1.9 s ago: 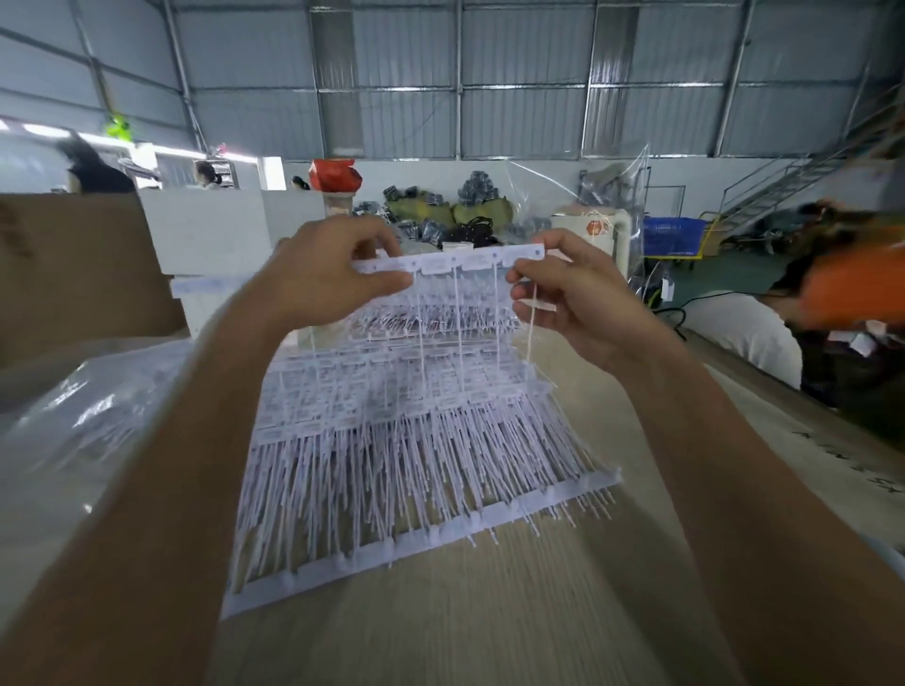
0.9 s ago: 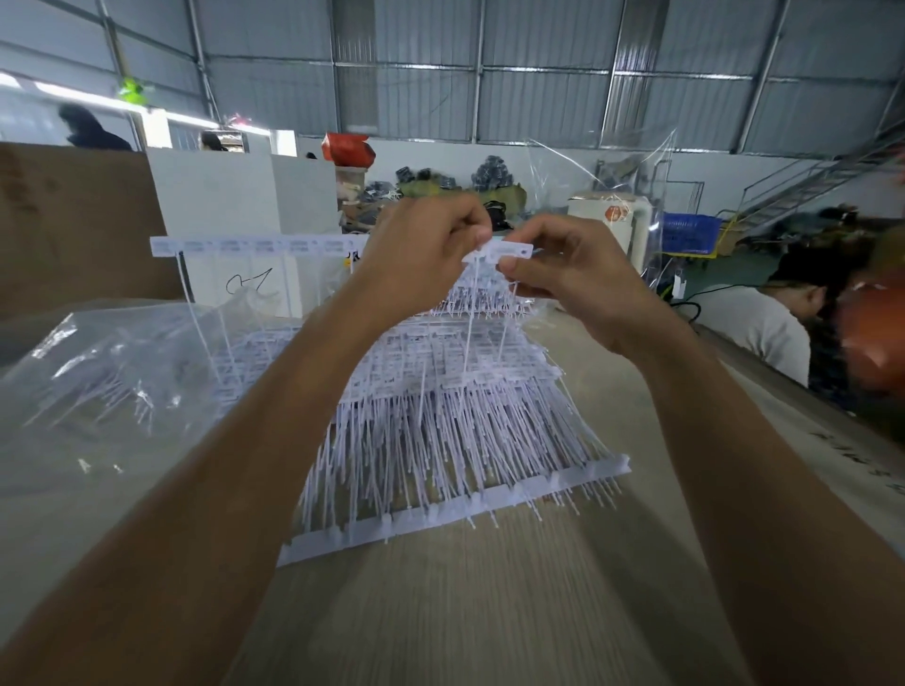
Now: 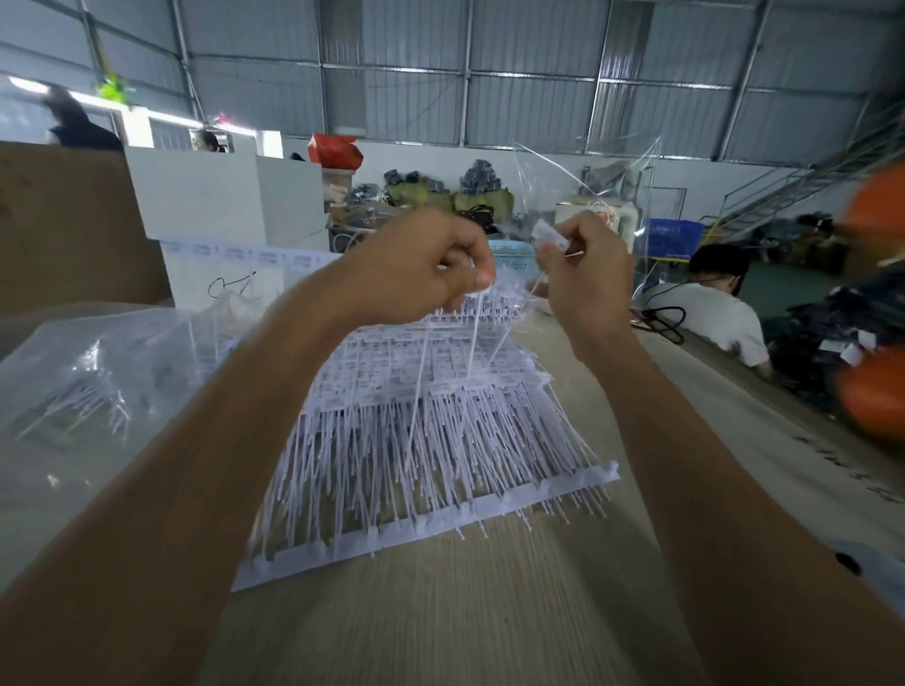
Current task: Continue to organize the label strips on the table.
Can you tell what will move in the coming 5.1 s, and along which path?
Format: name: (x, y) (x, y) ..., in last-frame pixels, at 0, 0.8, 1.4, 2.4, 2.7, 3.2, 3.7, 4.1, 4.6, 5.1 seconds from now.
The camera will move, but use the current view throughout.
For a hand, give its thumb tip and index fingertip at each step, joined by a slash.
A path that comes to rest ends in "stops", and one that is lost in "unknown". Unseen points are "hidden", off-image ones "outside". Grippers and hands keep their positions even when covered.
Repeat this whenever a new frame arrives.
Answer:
white label tie strip: (325, 262) (296, 262) (311, 253) (435, 232) (454, 243) (474, 261) (468, 270) (465, 268) (454, 253) (455, 249)
bunch of white label ties: (552, 238) (518, 234) (504, 236) (482, 211) (492, 216) (562, 238) (521, 222) (516, 227) (492, 210) (493, 201)
left hand: (481, 275)/(485, 282) (463, 254)/(479, 243) (457, 238)/(449, 256) (448, 206)/(420, 251) (451, 233)/(444, 258) (471, 257)/(468, 285) (456, 268)/(468, 265) (453, 263)/(467, 267) (457, 252)/(450, 244) (438, 225)/(420, 262)
right hand: (540, 241)/(546, 245) (518, 238)/(501, 269) (487, 235)/(482, 284) (466, 225)/(481, 244) (476, 229)/(489, 250) (556, 233)/(544, 251) (512, 224)/(505, 250) (508, 234)/(482, 261) (468, 249)/(454, 270) (458, 252)/(456, 257)

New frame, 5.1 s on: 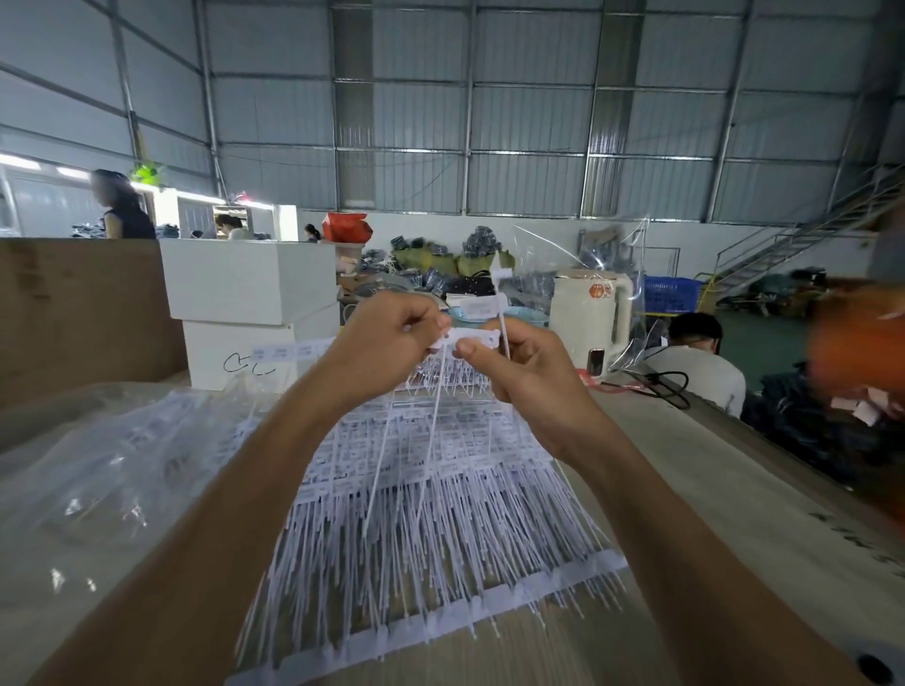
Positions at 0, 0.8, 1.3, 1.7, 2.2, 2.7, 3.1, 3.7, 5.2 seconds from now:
white label tie strip: (460, 338) (443, 336) (444, 341) (449, 342) (447, 347) (418, 346) (430, 339) (441, 350) (436, 330)
bunch of white label ties: (493, 296) (551, 293) (520, 298) (504, 311) (502, 304) (533, 269) (520, 285) (529, 280) (497, 281)
left hand: (444, 316)/(426, 351) (446, 342)/(461, 344) (459, 353)/(442, 337) (468, 350)/(452, 333) (456, 334)/(444, 354) (430, 332)/(409, 362) (429, 325)/(434, 342) (435, 343)/(451, 338) (428, 342)/(429, 323)
right hand: (462, 343)/(460, 344) (522, 302)/(521, 340) (475, 313)/(491, 355) (467, 342)/(476, 371) (465, 339)/(479, 351) (513, 283)/(507, 327) (492, 305)/(489, 327) (524, 288)/(500, 341) (448, 317)/(470, 350)

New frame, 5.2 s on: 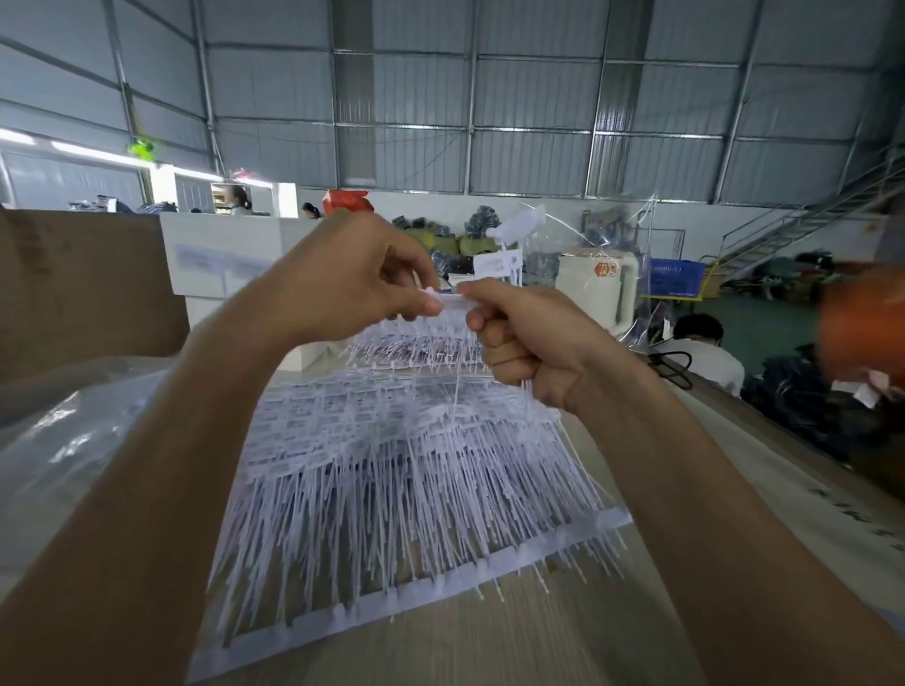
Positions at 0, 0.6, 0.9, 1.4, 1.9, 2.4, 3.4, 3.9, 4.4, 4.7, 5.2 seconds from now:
white label tie strip: (447, 301) (463, 298) (432, 300) (453, 268) (443, 305) (472, 282) (436, 313) (462, 303) (454, 313) (456, 317) (459, 304)
bunch of white label ties: (509, 252) (549, 233) (550, 230) (543, 236) (521, 265) (560, 245) (613, 237) (544, 255) (509, 264) (519, 260) (559, 242)
left hand: (439, 313)/(440, 294) (466, 292)/(476, 294) (432, 282)/(448, 286) (469, 263)/(474, 269) (448, 321)/(468, 282) (458, 288)/(459, 305) (456, 314)/(442, 332) (451, 319)/(475, 315) (456, 315)/(478, 304) (459, 300)/(454, 311) (463, 297)/(464, 313)
right hand: (458, 288)/(481, 321) (487, 279)/(500, 307) (479, 282)/(491, 299) (483, 254)/(478, 291) (504, 280)/(488, 326) (521, 265)/(519, 296) (577, 242)/(556, 268) (528, 267)/(496, 304) (470, 295)/(470, 343) (478, 294)/(478, 335) (482, 284)/(523, 304)

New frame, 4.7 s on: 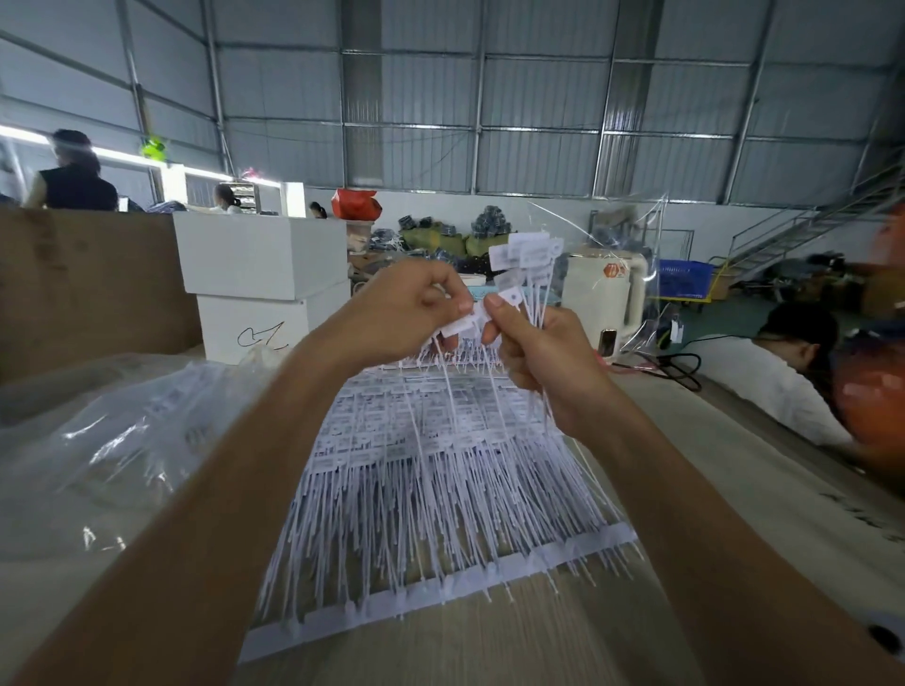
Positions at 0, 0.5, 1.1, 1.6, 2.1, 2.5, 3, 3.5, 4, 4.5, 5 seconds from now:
white label tie strip: (467, 318) (470, 305) (453, 352) (465, 318) (469, 316) (464, 318) (440, 327) (426, 333) (422, 356) (451, 337) (468, 326)
bunch of white label ties: (530, 262) (571, 244) (646, 247) (561, 257) (538, 262) (536, 261) (509, 276) (490, 295) (607, 270) (579, 239) (589, 246)
left hand: (470, 301)/(465, 312) (473, 298)/(475, 314) (487, 345)/(476, 368) (449, 327)/(478, 312) (459, 322)/(465, 306) (460, 306)/(471, 287) (434, 323)/(451, 325) (432, 326)/(438, 331) (449, 333)/(443, 358) (487, 310)/(475, 339) (470, 314)/(481, 320)
right hand: (488, 295)/(488, 336) (493, 285)/(534, 306) (608, 247)/(593, 272) (531, 276)/(522, 310) (493, 286)/(507, 332) (481, 317)/(489, 329) (463, 321)/(467, 332) (469, 323)/(480, 352) (564, 291)/(555, 306) (540, 252)/(509, 278) (549, 270)/(530, 298)

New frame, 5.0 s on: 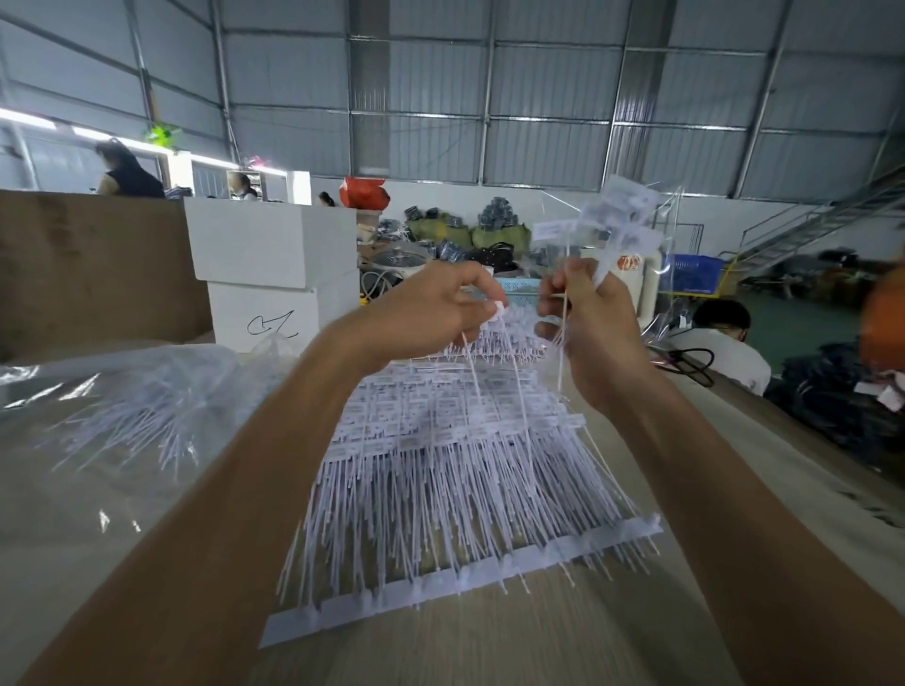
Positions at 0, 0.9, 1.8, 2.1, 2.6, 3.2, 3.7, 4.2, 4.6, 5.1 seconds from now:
white label tie strip: (488, 314) (499, 291) (453, 300) (428, 281) (483, 304) (505, 279) (500, 276) hidden hidden hidden
bunch of white label ties: (615, 233) (554, 258) (509, 250) (527, 226) (534, 237) (561, 231) (534, 238) (547, 256) (565, 251) (572, 240)
left hand: (491, 302)/(501, 308) (503, 291)/(490, 280) (434, 283)/(432, 248) (441, 275)/(445, 260) (476, 295)/(487, 291) (505, 318)/(501, 254) (503, 305)/(495, 252) (536, 339)/(526, 260) (524, 314)/(497, 260) (511, 322)/(485, 263)
right hand: (572, 258)/(552, 286) (511, 269)/(502, 325) (464, 318)/(471, 327) (494, 263)/(468, 306) (513, 255)/(501, 315) (543, 243)/(512, 300) (527, 251)/(512, 319) (559, 279)/(539, 313) (561, 261)/(514, 291) (542, 268)/(517, 284)

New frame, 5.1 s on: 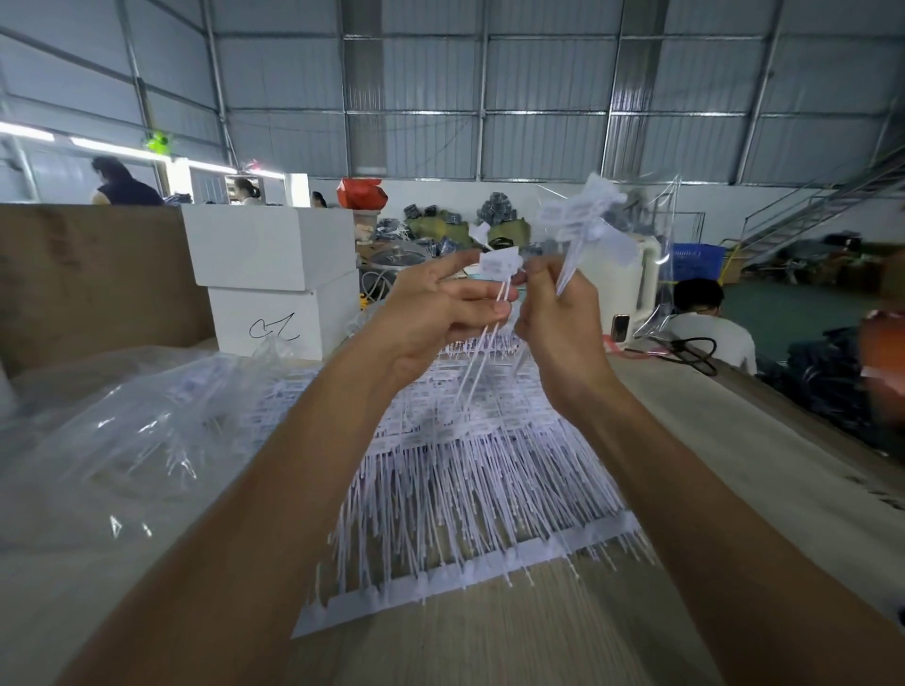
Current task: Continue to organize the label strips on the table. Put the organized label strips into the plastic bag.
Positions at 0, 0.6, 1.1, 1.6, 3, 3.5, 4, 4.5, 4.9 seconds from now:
bunch of white label ties: (566, 233) (506, 254) (533, 261) (438, 242) (177, 390) hidden hidden hidden hidden
clear plastic bag: (141, 438) (141, 438) (141, 438) (141, 438) (40, 435) (55, 428) (89, 413) stops
left hand: (507, 317)/(480, 259) (489, 294)/(474, 247) (514, 277)/(482, 274) (457, 250)/(483, 296) (174, 426)/(164, 447) unknown
right hand: (536, 262)/(511, 279) (495, 290)/(470, 315) (503, 298)/(478, 302) (447, 335)/(423, 316) (164, 346)/(161, 350) (497, 426)/(482, 405) (587, 434)/(588, 414) (577, 443)/(575, 447) (579, 444)/(576, 449)

